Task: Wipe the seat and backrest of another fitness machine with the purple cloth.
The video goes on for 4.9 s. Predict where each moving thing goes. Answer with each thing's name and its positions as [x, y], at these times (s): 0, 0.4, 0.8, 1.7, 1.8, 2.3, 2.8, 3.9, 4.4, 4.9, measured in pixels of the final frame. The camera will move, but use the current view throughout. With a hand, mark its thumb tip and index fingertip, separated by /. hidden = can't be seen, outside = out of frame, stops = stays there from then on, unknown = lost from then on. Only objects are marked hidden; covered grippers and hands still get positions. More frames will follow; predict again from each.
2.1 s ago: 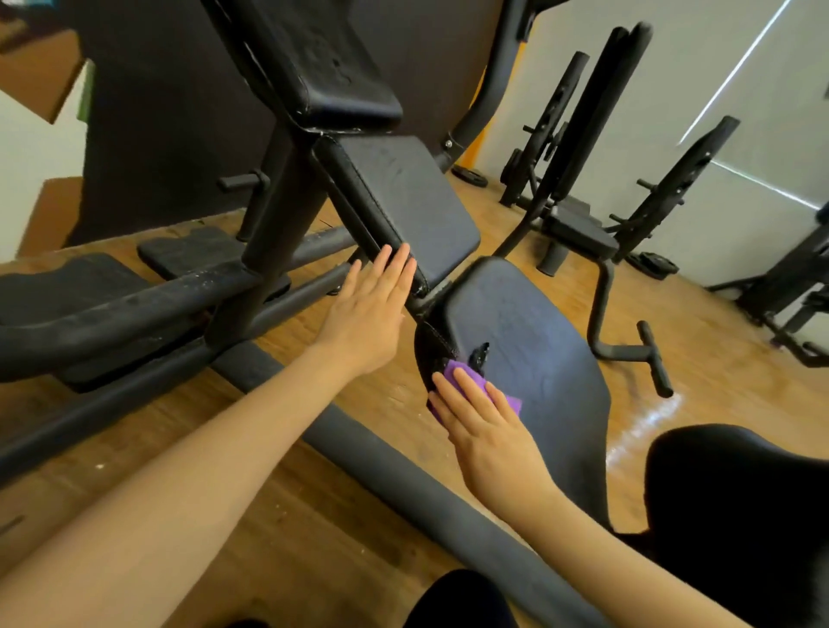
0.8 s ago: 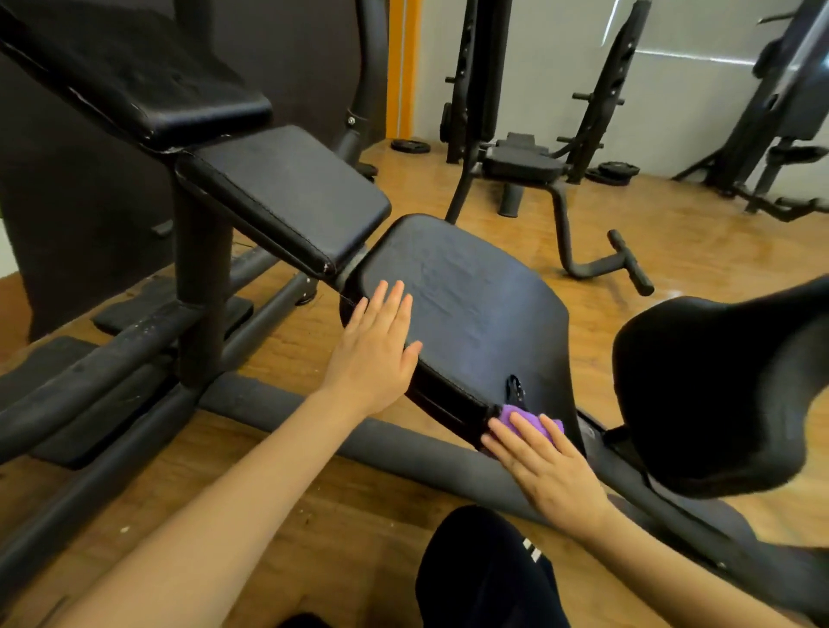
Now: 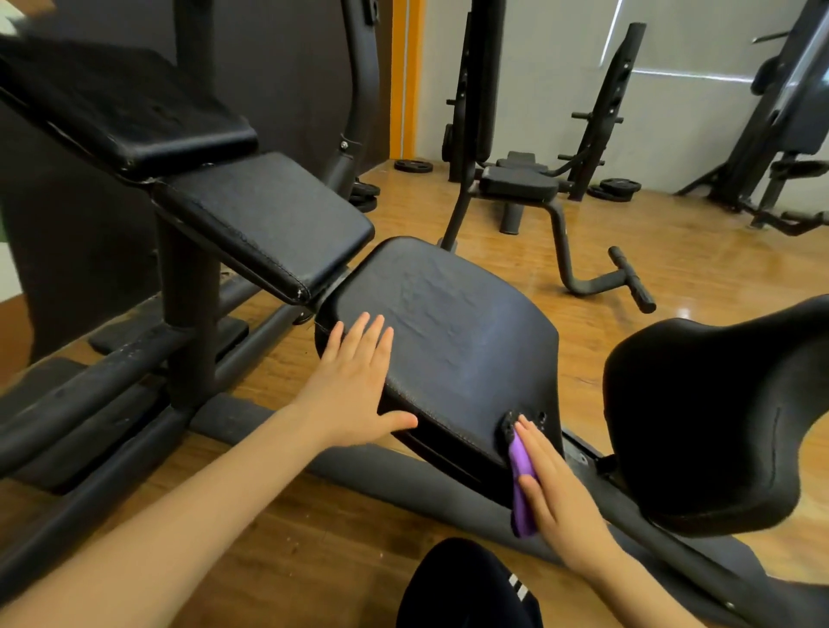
purple cloth with black trim: [521, 469] [409, 399] [382, 287] [389, 356] [381, 333] [444, 412] [497, 442] [405, 385] [370, 355] [338, 246]
left hand: [419, 406]/[388, 316] [417, 403]/[356, 315] [409, 399]/[333, 304] [408, 405]/[331, 308] [407, 405]/[326, 310] [407, 407]/[322, 328] [406, 407]/[329, 327] [400, 414]/[336, 324] [362, 426]/[342, 325] [244, 268]/[244, 232]
right hand: [516, 473]/[513, 421] [399, 387]/[383, 347] [367, 275]/[375, 254] [382, 352]/[369, 313] [370, 331]/[361, 296] [436, 407]/[421, 366] [488, 434]/[482, 399] [394, 379]/[389, 340] [364, 345]/[362, 312] [334, 234]/[324, 222]

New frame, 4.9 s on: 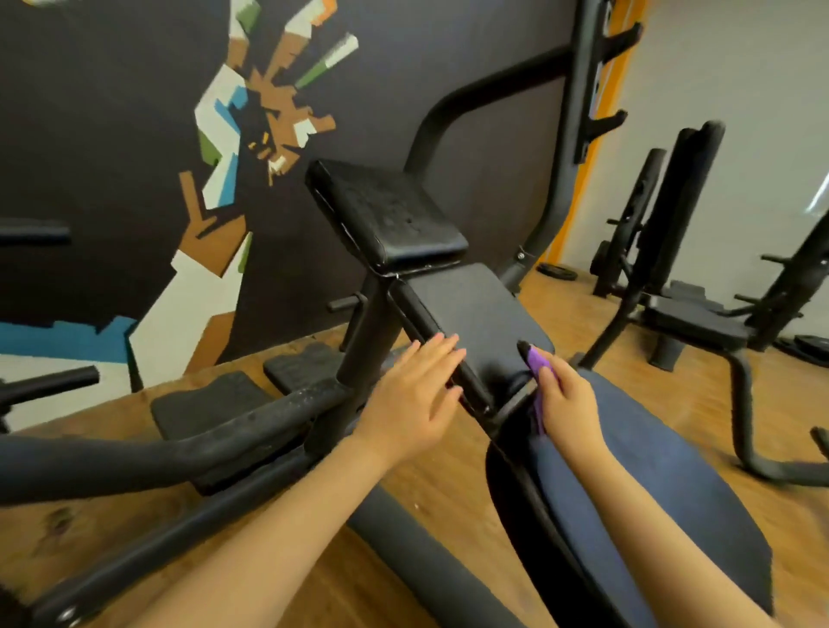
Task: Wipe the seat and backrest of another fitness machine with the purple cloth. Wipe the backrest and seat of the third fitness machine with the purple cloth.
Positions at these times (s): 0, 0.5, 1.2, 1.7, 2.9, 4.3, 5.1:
purple cloth with black trim: [538, 375] [432, 238] [403, 200] [358, 203] [660, 428] hidden hidden
left hand: [461, 382]/[463, 344] [392, 276]/[367, 222] [376, 275]/[355, 232] [348, 275]/[327, 234] [614, 419]/[558, 355] unknown
right hand: [538, 364]/[527, 348] [436, 238]/[432, 227] [403, 202]/[398, 186] [359, 211]/[347, 181] [655, 448]/[609, 373] unknown

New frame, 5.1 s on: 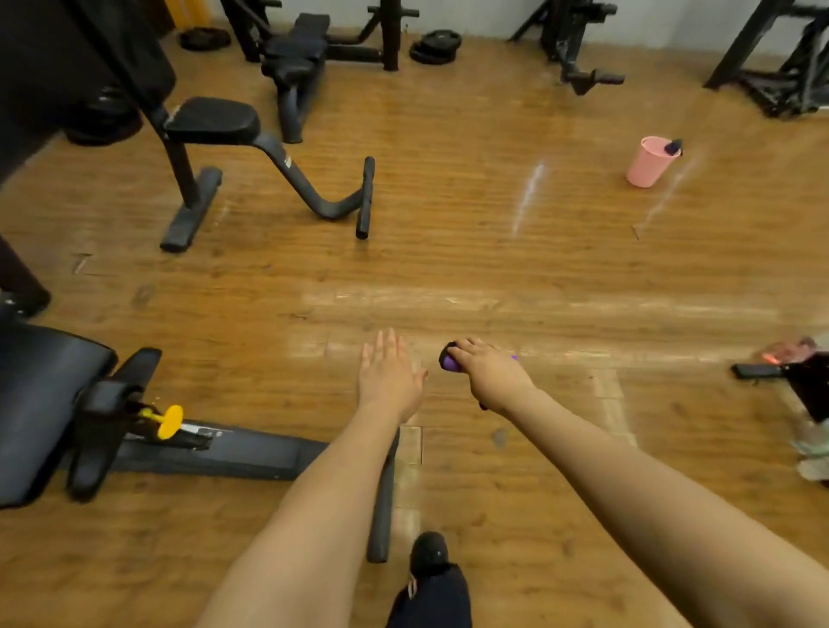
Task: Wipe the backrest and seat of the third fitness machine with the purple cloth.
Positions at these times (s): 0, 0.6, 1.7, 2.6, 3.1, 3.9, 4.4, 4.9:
purple cloth with black trim: [464, 363] [462, 187] outside outside outside outside outside outside
left hand: [424, 362]/[396, 325] [450, 185]/[421, 170] outside outside outside outside stops
right hand: [479, 381]/[448, 338] [474, 188]/[446, 177] [228, 4]/outside outside outside outside outside outside

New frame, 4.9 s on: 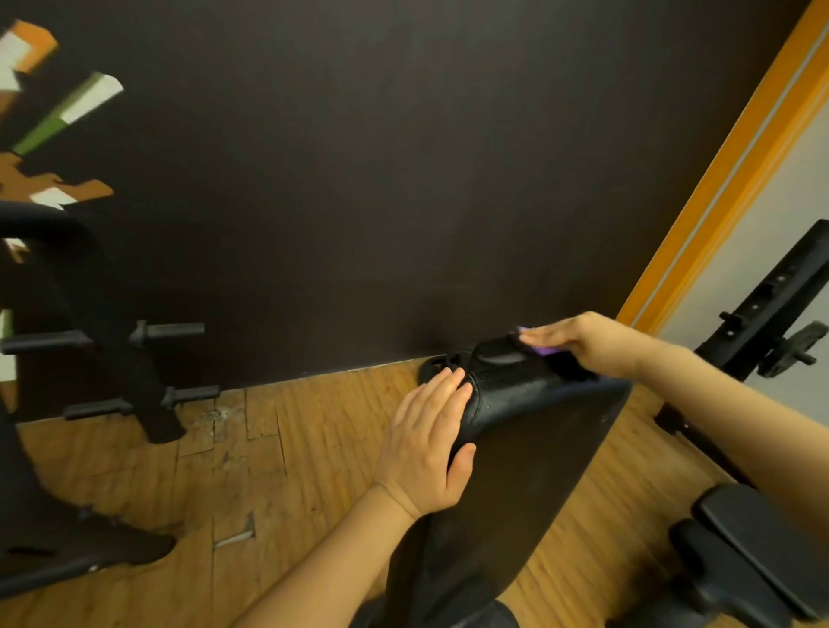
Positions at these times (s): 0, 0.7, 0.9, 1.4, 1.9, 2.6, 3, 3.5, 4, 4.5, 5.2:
purple cloth with black trim: [544, 344] [573, 339] [527, 373] [567, 385] [616, 376] [632, 395] [489, 413] [595, 421] [567, 408] [576, 425] [627, 429]
left hand: [471, 434]/[469, 377] [468, 433]/[467, 376] [466, 431]/[464, 379] [484, 435]/[464, 372] [464, 472]/[490, 380] [455, 460]/[480, 376] [456, 494]/[477, 378] [455, 485]/[484, 378] [458, 505]/[481, 380] [475, 510]/[485, 380] [486, 530]/[484, 381]
right hand: [555, 358]/[518, 339] [585, 354]/[550, 322] [532, 406]/[488, 365] [546, 421]/[536, 365] [603, 405]/[603, 352] [618, 424]/[627, 371] [476, 485]/[465, 421] [578, 459]/[587, 403] [567, 461]/[551, 408] [560, 464]/[583, 410] [617, 468]/[618, 412]

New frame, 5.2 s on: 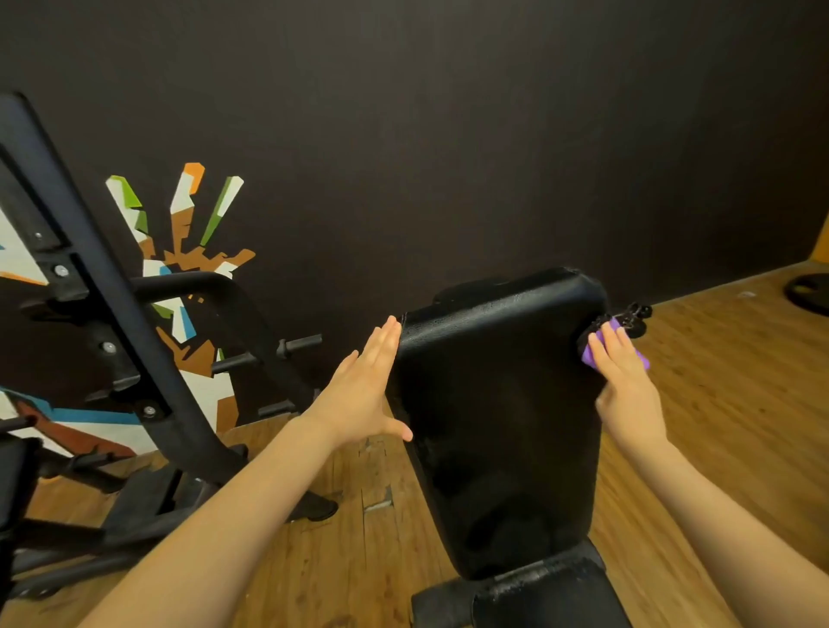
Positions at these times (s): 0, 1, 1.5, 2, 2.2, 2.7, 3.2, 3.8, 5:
purple cloth with black trim: [609, 347] [503, 368] [436, 399] [595, 362] [528, 384] [466, 398] [609, 327] [472, 374] [443, 425]
left hand: [420, 431]/[402, 315] [394, 395]/[450, 317] [389, 395]/[447, 316] [394, 393]/[451, 311] [393, 394]/[445, 311] [391, 371]/[439, 313] [390, 376]/[439, 315] [390, 378]/[440, 315] [382, 382]/[437, 319]
right hand: [606, 389]/[594, 330] [487, 399]/[503, 357] [428, 441]/[409, 390] [585, 393]/[604, 351] [513, 416]/[526, 375] [492, 457]/[442, 419] [603, 364]/[598, 314] [477, 402]/[446, 368] [468, 468]/[420, 430]

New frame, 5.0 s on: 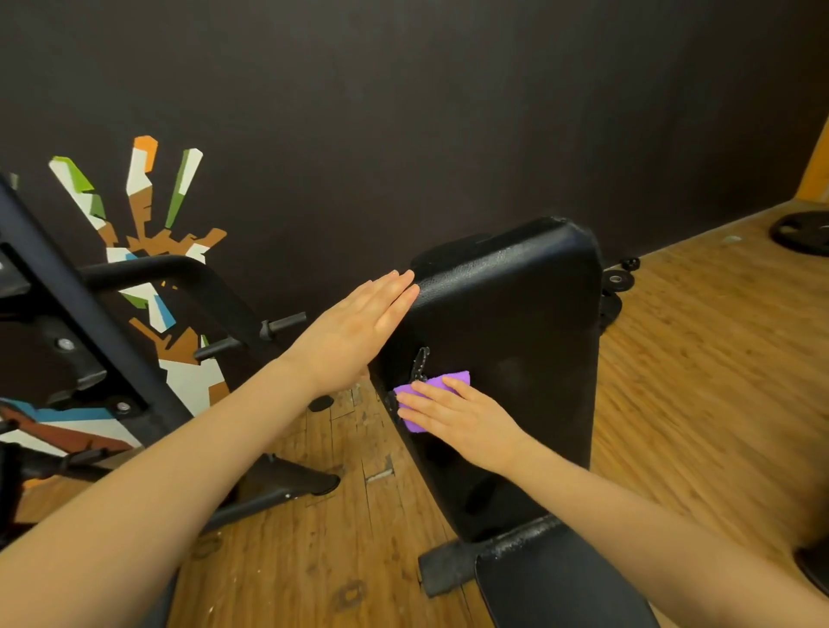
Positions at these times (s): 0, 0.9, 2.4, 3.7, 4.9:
purple cloth with black trim: [431, 398] [591, 312] [566, 369] [432, 414] [596, 347]
left hand: [361, 358]/[413, 284] [356, 355]/[405, 285] [368, 351]/[406, 276] [371, 335]/[408, 275] [362, 356]/[403, 289]
right hand: [460, 439]/[406, 405] [599, 348]/[587, 301] [609, 425]/[550, 383] [455, 451]/[407, 412] [604, 382]/[601, 328]

